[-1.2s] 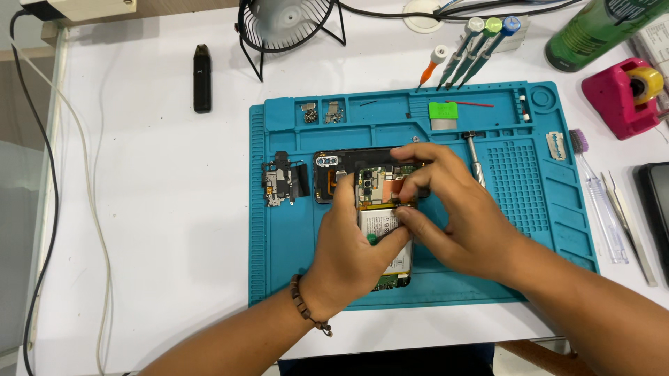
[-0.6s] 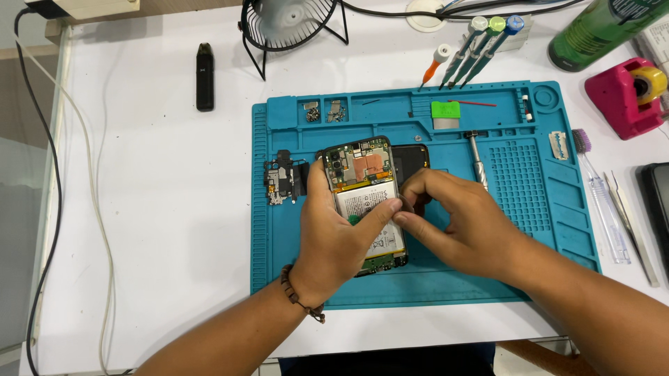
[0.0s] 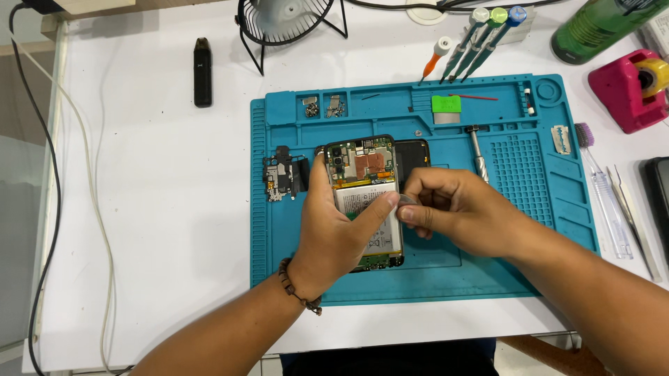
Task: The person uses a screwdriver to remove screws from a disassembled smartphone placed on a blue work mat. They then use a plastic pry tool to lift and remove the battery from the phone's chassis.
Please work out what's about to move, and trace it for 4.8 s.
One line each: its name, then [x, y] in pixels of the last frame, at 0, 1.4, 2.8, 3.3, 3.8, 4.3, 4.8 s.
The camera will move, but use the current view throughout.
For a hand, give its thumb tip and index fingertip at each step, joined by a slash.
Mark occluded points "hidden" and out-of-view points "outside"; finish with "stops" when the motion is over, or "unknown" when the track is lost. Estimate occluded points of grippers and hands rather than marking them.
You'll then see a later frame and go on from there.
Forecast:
opened smartphone chassis: [365, 204] [367, 204] [370, 204] [372, 198] [370, 191] stops
silver phone battery: [368, 219] [368, 222] [368, 228] [356, 229] [374, 228] [380, 217] [378, 211]
small gray pry pick: [408, 202] [406, 205] [402, 210] [435, 178] [437, 193] hidden hidden
left hand: [393, 194]/[363, 164] [393, 198]/[369, 166] [398, 213]/[368, 166] [361, 198]/[366, 152] [393, 216]/[368, 156] [394, 214]/[368, 154] [383, 203]/[370, 159]
right hand: [401, 213]/[412, 218] [401, 221]/[415, 222] [399, 218]/[407, 215] [427, 183]/[425, 187] [429, 197]/[411, 207] [396, 224]/[415, 238] [402, 211]/[412, 200]

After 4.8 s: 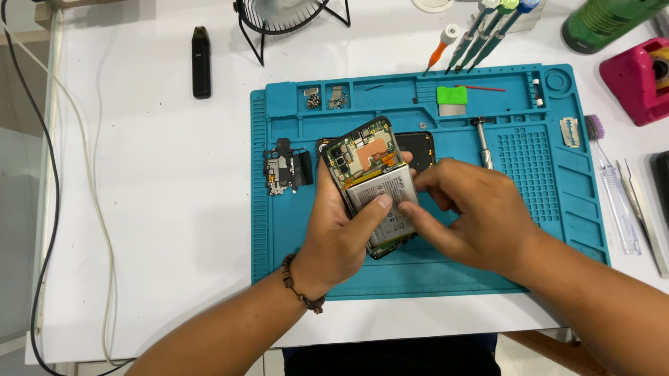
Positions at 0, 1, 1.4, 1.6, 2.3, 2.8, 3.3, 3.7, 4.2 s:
opened smartphone chassis: [372, 187] [408, 216] [410, 216] [409, 215] [410, 218] [380, 197] [367, 187] [370, 190] [369, 195]
silver phone battery: [383, 206] [413, 241] [414, 242] [413, 243] [415, 244] [389, 211] [378, 205] [382, 213] [383, 222]
left hand: [387, 198]/[375, 152] [419, 223]/[414, 170] [420, 225]/[413, 175] [422, 226]/[414, 166] [422, 229]/[415, 171] [382, 202]/[381, 146] [337, 172]/[378, 147] [340, 172]/[381, 148] [317, 170]/[388, 158]
right hand: [407, 206]/[417, 195] [397, 211]/[400, 207] [401, 211]/[403, 215] [399, 214]/[402, 209] [402, 214]/[405, 214] [423, 188]/[429, 169] [395, 213]/[413, 194] [395, 220]/[418, 220] [398, 226]/[413, 234]

